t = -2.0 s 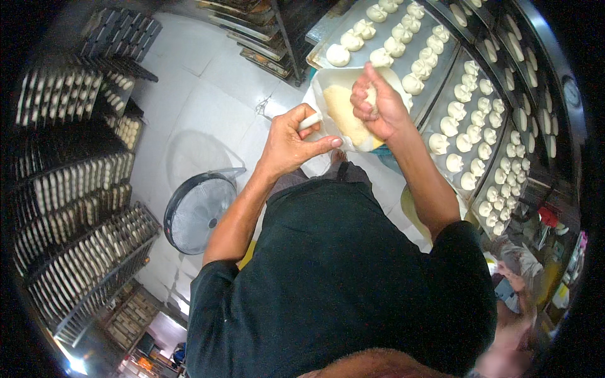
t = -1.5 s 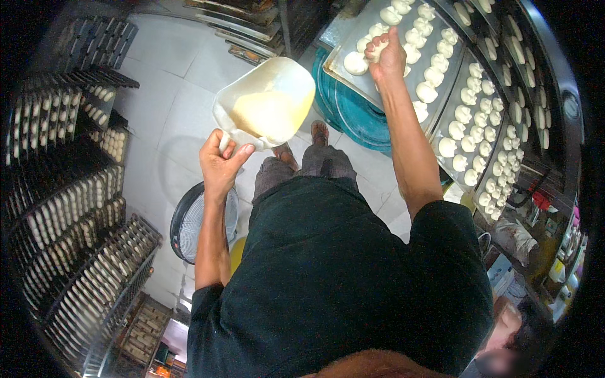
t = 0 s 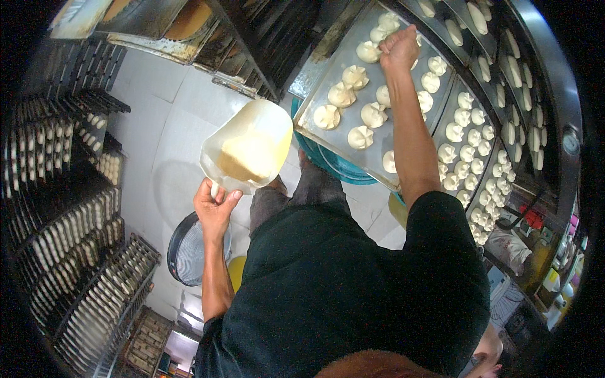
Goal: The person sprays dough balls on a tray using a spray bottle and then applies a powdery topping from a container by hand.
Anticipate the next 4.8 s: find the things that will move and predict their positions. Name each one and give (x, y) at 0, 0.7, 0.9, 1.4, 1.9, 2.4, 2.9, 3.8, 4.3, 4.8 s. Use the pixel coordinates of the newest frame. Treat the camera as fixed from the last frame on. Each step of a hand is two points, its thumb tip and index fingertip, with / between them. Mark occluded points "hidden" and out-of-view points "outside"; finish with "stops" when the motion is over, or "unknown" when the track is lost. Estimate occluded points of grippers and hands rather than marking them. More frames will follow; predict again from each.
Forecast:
white plastic scoop with yellow powder: (248, 146) (253, 149) (255, 155) (289, 162) (307, 189) (266, 166) (269, 150) (290, 114) (294, 104) (296, 114)
left hand: (238, 191)/(227, 184) (247, 196)/(234, 187) (249, 207)/(234, 192) (269, 209)/(258, 194) (296, 220)/(287, 206) (251, 207)/(240, 199) (254, 196)/(242, 184) (273, 165)/(256, 148) (279, 157)/(258, 139) (283, 172)/(258, 151)
right hand: (412, 28)/(400, 36) (429, 8)/(420, 14) (426, 4)/(419, 12) (286, 182)/(273, 164) (342, 141)/(336, 156) (408, 106)/(394, 115) (420, 88)/(407, 97) (439, 57)/(427, 66) (443, 44)/(434, 51) (444, 26)/(436, 29)

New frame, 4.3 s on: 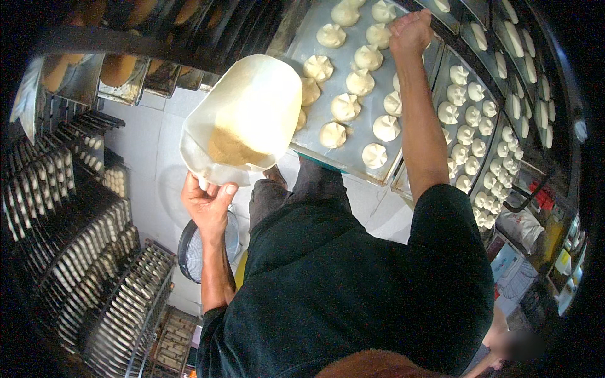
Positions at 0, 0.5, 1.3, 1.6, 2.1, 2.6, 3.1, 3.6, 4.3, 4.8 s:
white plastic scoop with yellow powder: (243, 120) (246, 130) (327, 207) (322, 204) (256, 180) (256, 172) (254, 156) (253, 142) (257, 132) (269, 140)
left hand: (234, 181)/(213, 164) (239, 196)/(215, 175) (315, 241)/(302, 230) (312, 241)/(299, 228) (242, 224)/(230, 210) (244, 219)/(229, 207) (240, 211)/(225, 194) (240, 201)/(223, 183) (248, 200)/(228, 182) (262, 214)/(240, 195)
right hand: (424, 12)/(413, 22) outside (319, 195)/(319, 185) (399, 153)/(386, 170) (423, 126)/(407, 136) (438, 105)/(419, 116) (446, 81)/(431, 92) (454, 59)/(442, 73) (458, 31)/(453, 42) (455, 20)/(446, 26)

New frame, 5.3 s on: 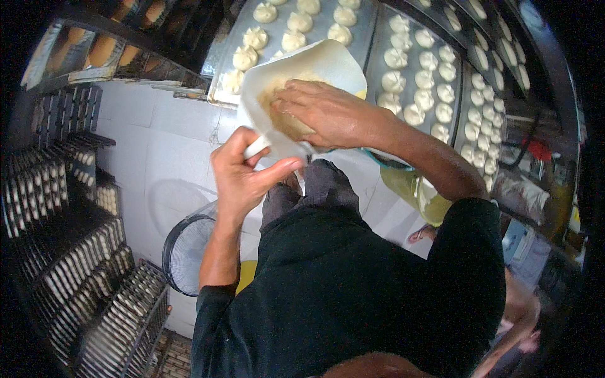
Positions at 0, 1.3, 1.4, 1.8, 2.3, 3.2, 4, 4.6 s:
white plastic scoop with yellow powder: (298, 97) (281, 109) (280, 107) (271, 97) (269, 79) (275, 57) (366, 97) (406, 151)
left hand: (293, 158)/(270, 138) (260, 153)/(243, 147) (259, 153)/(242, 146) (251, 145)/(235, 132) (252, 130)/(230, 116) (265, 109)/(235, 95) (356, 150)/(335, 127) (400, 181)/(381, 169)
right hand: (300, 124)/(283, 105) (426, 95)/(416, 108) (430, 86)/(420, 100) (429, 71)/(422, 87) (432, 49)/(425, 63) (434, 19)/(429, 32) (359, 113)/(345, 95) (437, 114)/(430, 127)

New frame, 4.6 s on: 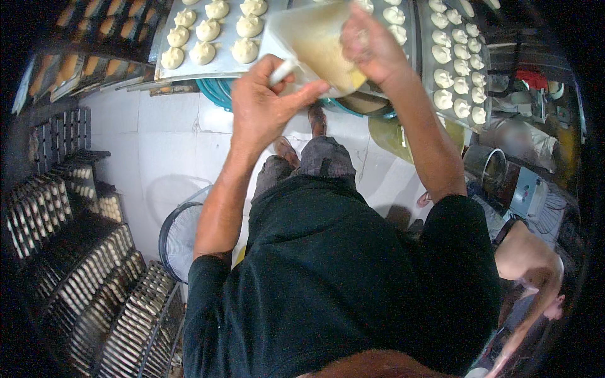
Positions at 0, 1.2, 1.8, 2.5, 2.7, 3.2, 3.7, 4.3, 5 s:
white plastic scoop with yellow powder: (314, 49) (308, 66) (231, 76) (218, 82) (216, 84) (222, 81) (221, 67) (220, 63) (211, 59)
left hand: (317, 84)/(294, 79) (291, 109)/(271, 95) (221, 124)/(207, 120) (212, 128)/(198, 130) (210, 130)/(197, 131) (214, 125)/(201, 128) (214, 112)/(199, 113) (209, 109)/(197, 101) (202, 110)/(186, 103)
right hand: (354, 12)/(353, 28) (355, 25)/(349, 34) (368, 41)/(381, 35) (346, 44)/(352, 25) (351, 45)/(353, 27) (357, 51)/(351, 36) outside outside outside

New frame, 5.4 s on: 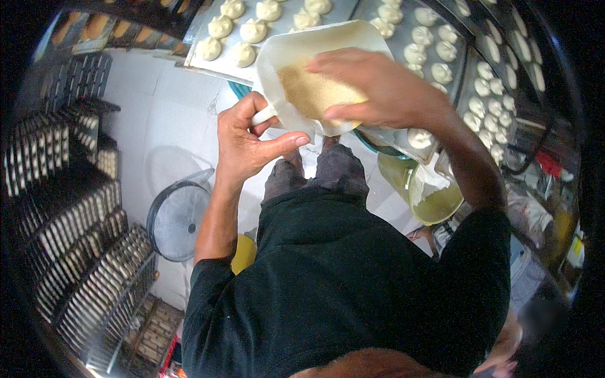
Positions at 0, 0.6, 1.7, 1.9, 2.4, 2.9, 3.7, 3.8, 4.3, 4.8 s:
white plastic scoop with yellow powder: (320, 77) (357, 116) (293, 70) (290, 66) (292, 49) (296, 32) (301, 20) (302, 21) (318, 24) (386, 94)
left hand: (301, 135)/(277, 116) (345, 156)/(324, 138) (265, 113)/(249, 107) (264, 107)/(248, 100) (266, 92)/(248, 76) (276, 70)/(251, 57) (283, 63)/(258, 50) (285, 63)/(259, 49) (297, 69)/(273, 52) (364, 144)/(348, 114)
right hand: (341, 88)/(327, 58) (372, 87)/(364, 93) (448, 76)/(436, 85) (450, 72)/(440, 81) (457, 53)/(448, 63) (460, 37)/(452, 45) (461, 11)/(455, 16) (462, 12)/(457, 18) (480, 28)/(476, 33) (371, 114)/(362, 87)

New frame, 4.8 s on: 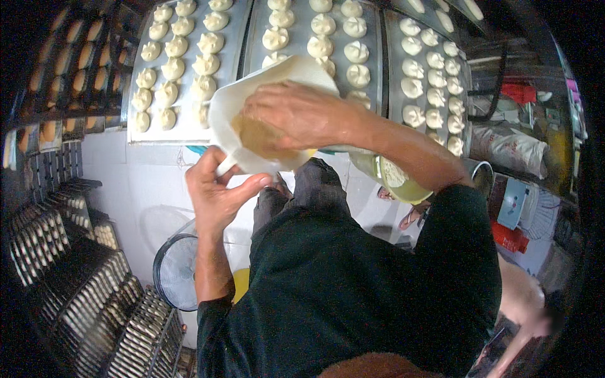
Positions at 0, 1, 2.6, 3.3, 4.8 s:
white plastic scoop with yellow powder: (269, 113) (218, 139) (221, 104) (262, 91) (357, 118)
left hand: (262, 172)/(239, 150) (208, 185)/(194, 180) (210, 160)/(192, 147) (260, 154)/(229, 134) (337, 155)/(319, 140)
right hand: (271, 136)/(253, 114) (395, 91)/(384, 104) (393, 22)/(387, 36) outside/(382, 10) (450, 118)/(440, 129)

